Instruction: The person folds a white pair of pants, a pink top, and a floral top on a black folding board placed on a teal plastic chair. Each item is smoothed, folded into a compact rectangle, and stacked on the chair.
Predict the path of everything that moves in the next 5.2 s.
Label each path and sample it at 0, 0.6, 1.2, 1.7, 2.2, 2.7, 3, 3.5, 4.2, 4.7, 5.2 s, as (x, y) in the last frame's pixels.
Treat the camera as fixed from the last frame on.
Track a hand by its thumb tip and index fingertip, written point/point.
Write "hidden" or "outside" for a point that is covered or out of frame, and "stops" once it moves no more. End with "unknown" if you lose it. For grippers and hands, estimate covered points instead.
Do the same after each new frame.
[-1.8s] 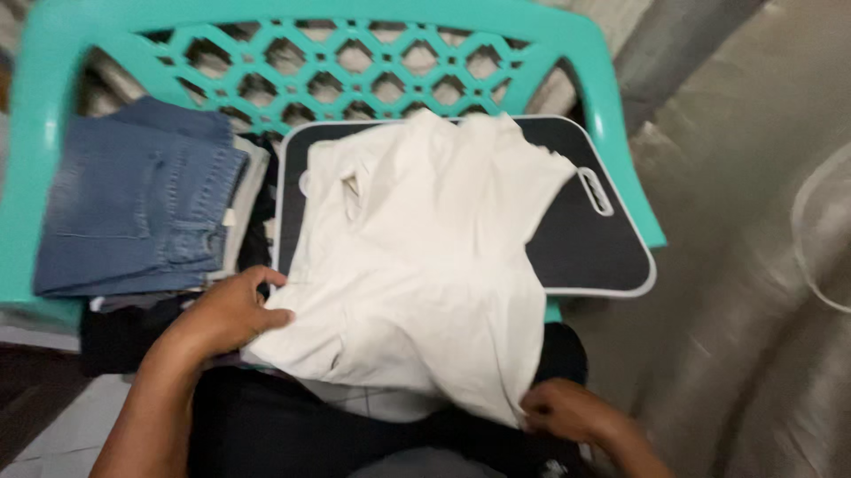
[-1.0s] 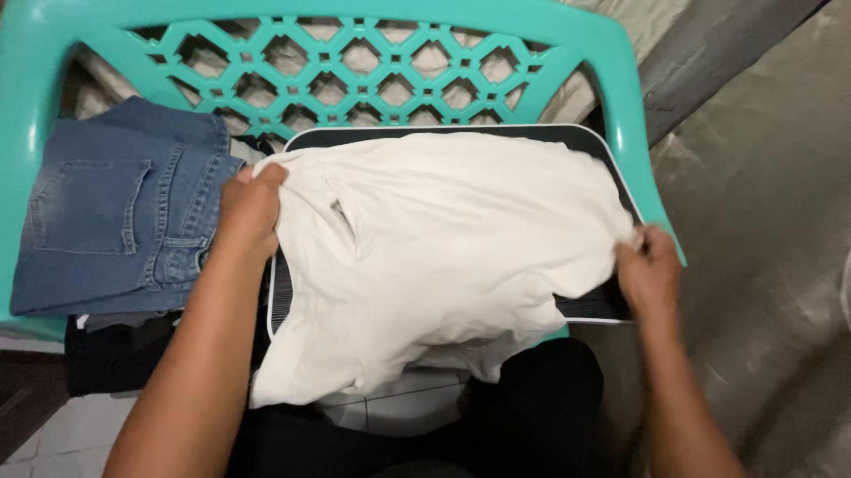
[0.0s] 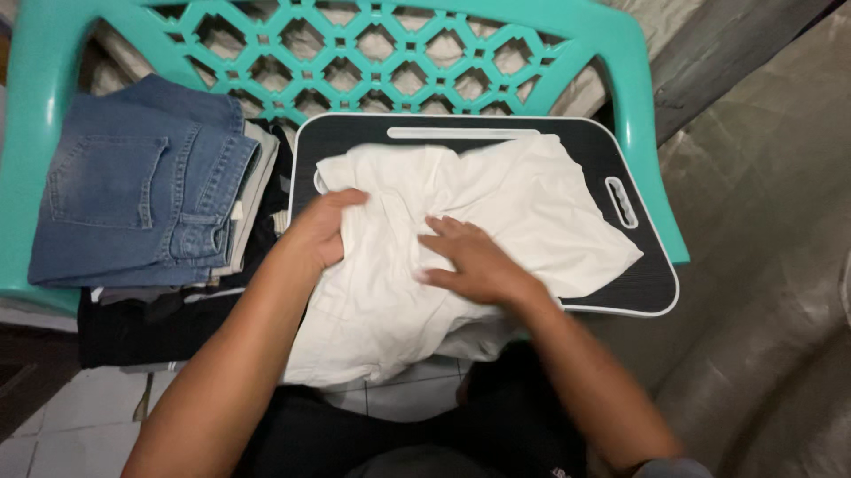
white short pants: (432, 252) (435, 244) (434, 288) (437, 297) (450, 295) (449, 312) (464, 321) (512, 308) (450, 238) (455, 242) (464, 251)
left hand: (364, 192)/(386, 189) (321, 137)/(343, 133) (315, 231)/(329, 226) (328, 257)/(337, 254) (306, 257)/(310, 241) (297, 243)/(297, 233) (270, 269)/(239, 259) (251, 215)/(230, 229) (343, 129)/(323, 125) (456, 202)/(425, 137) (448, 216)/(409, 167)
right hand: (427, 273)/(425, 229) (604, 119)/(599, 120) (601, 255)/(589, 257) (611, 246)/(605, 261) (672, 216)/(661, 207) (663, 271)/(666, 226) (777, 289)/(806, 257) outside (598, 114)/(596, 116) (565, 119)/(576, 116) (556, 226)/(578, 195)

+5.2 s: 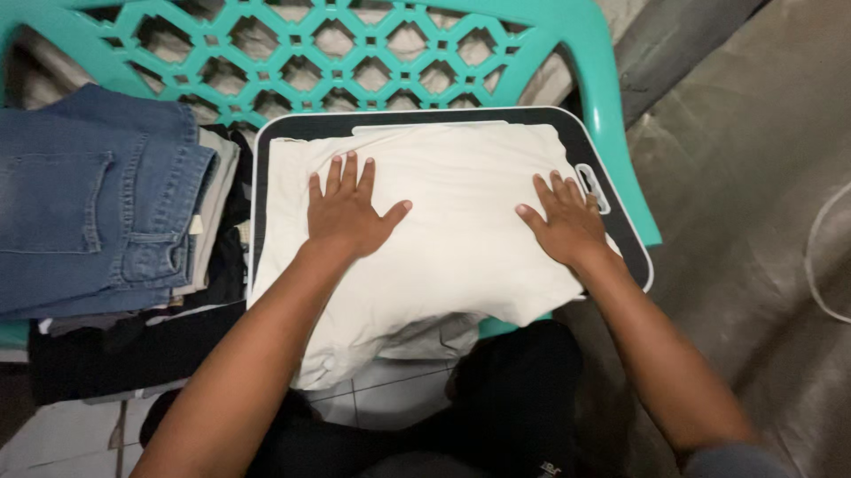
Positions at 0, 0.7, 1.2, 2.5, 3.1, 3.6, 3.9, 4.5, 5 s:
white short pants: (432, 239) (432, 239) (405, 252) (409, 263) (423, 284) (433, 295) stops
left hand: (411, 204)/(370, 157) (405, 191)/(371, 149) (221, 353)/(172, 329) (242, 341)/(306, 290) (196, 294)/(226, 294) (209, 348)/(183, 298) (193, 380)/(206, 339) (224, 393)/(223, 369) (216, 380)/(216, 365)
right hand: (522, 207)/(542, 176) (502, 181)/(515, 152) (466, 343)/(491, 308) (406, 353)/(405, 378) (568, 381)/(534, 348) (636, 439)/(610, 412) (618, 467)/(586, 423) (573, 449)/(562, 430) outside/(606, 410)

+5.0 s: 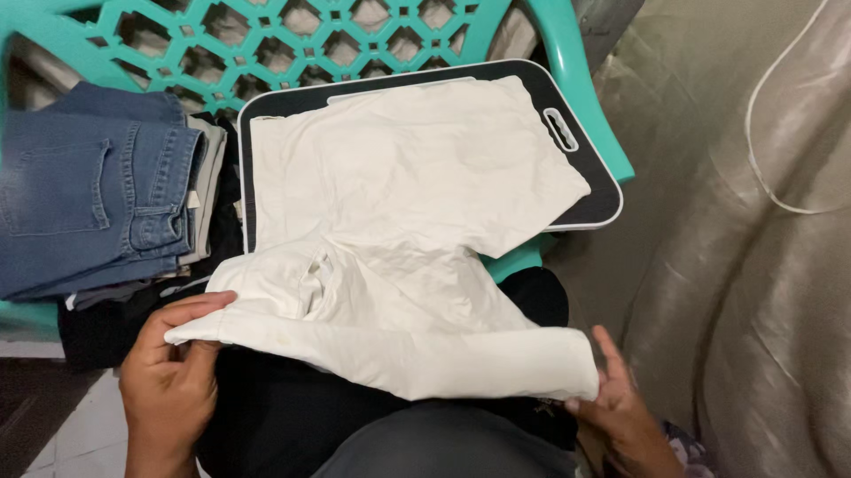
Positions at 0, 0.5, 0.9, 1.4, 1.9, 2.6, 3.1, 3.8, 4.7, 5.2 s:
white short pants: (406, 239) (403, 235) (416, 194) (399, 177) (407, 175) (407, 160) (412, 164) (405, 170) stops
left hand: (218, 320)/(217, 307) (207, 323)/(203, 310) (198, 172)/(192, 178) (254, 146)/(234, 145) (336, 233)/(317, 167) (491, 254)/(485, 231) (507, 222)/(499, 210) (510, 235)/(496, 194) (392, 179)/(365, 141) (392, 178)/(360, 138)
right hand: (571, 396)/(590, 336) (668, 354)/(658, 339) (647, 98)/(646, 105) (512, 81)/(521, 88) (542, 147)/(562, 163) (566, 174)/(575, 183) (586, 160)/(589, 168) (524, 166)/(530, 142) (406, 152)/(410, 115) (457, 125)/(479, 98)

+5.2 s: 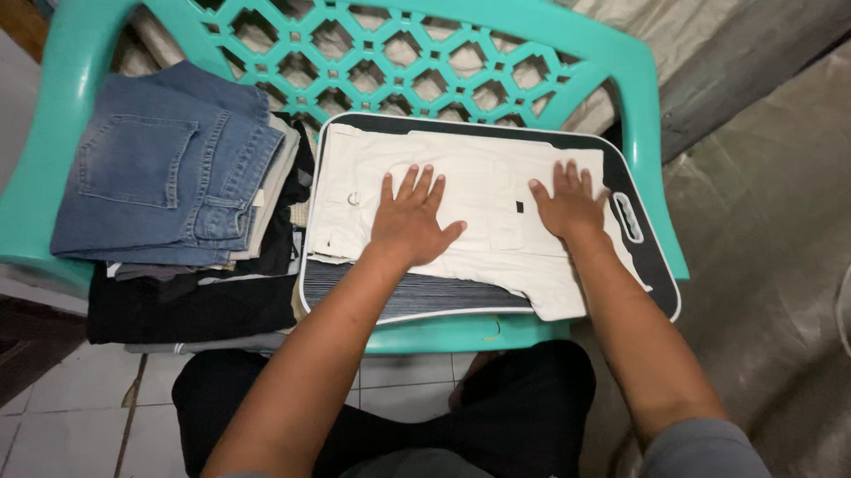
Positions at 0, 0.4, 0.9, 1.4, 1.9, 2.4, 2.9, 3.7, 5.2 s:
white short pants: (472, 210) (472, 210) (466, 211) (462, 212) (451, 201) (414, 194) (410, 190) (431, 210) (424, 220)
left hand: (462, 223)/(439, 174) (447, 220)/(413, 168) (497, 269)/(489, 219) (597, 300)/(596, 251) (572, 271)/(583, 237) (453, 224)/(472, 228) (466, 240)/(484, 247) (414, 248)/(401, 243) (476, 219)/(454, 174)
right hand: (534, 183)/(560, 162) (548, 177)/(564, 154) (628, 255)/(657, 254) (608, 254)/(601, 248) (581, 183)/(564, 186) (464, 131)/(468, 124) (456, 167)/(462, 146) (499, 324)/(493, 311) (503, 236)/(509, 206)

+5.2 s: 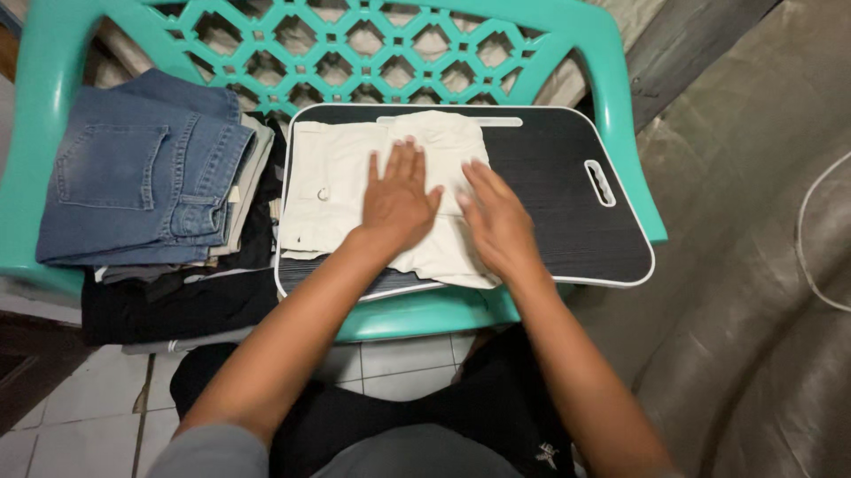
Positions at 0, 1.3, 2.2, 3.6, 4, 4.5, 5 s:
white short pants: (392, 197) (397, 179) (357, 171) (350, 200) stops
left hand: (442, 190)/(417, 149) (436, 205)/(412, 173) (316, 179)/(300, 173) (388, 110)/(364, 99) (384, 111)/(366, 109) (341, 159)/(315, 128) (340, 154)/(310, 125)
right hand: (463, 201)/(469, 172) (489, 179)/(488, 182) (312, 230)/(311, 192) (372, 265)/(356, 238) (375, 264)/(360, 236) (337, 155)/(349, 128) (352, 170)/(366, 148)

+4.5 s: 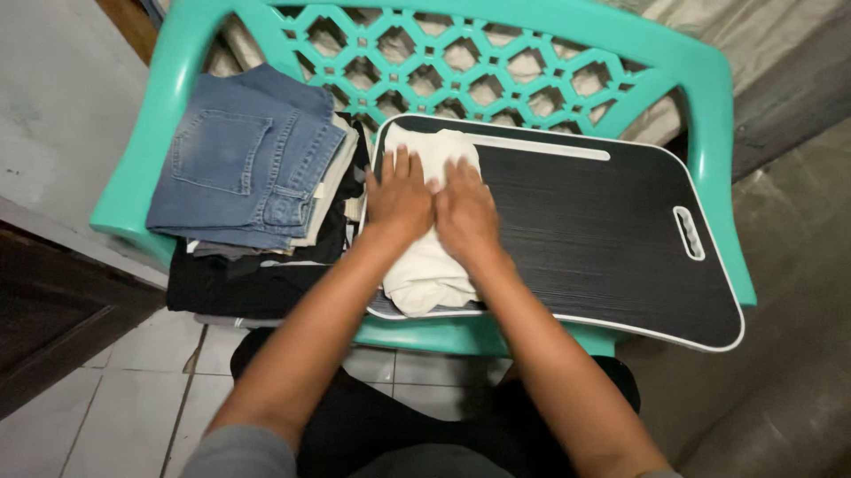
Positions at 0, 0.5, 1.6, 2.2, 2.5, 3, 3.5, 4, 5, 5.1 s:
white short pants: (432, 223) (432, 223) (456, 225) (394, 159) (217, 97) (211, 143) (241, 168) hidden hidden hidden
left hand: (432, 182)/(412, 149) (431, 177)/(407, 146) (450, 227)/(458, 218) (388, 154)/(380, 111) (196, 113)/(164, 73) (271, 153)/(236, 120) (387, 174)/(359, 129) (512, 300)/(494, 267) (487, 297)/(476, 274) (488, 295)/(474, 270)
right hand: (436, 182)/(449, 156) (440, 195)/(454, 173) (499, 242)/(492, 227) (513, 237)/(505, 233) (512, 246)/(508, 234) (500, 261)/(504, 240) (495, 281)/(496, 258) outside outside outside

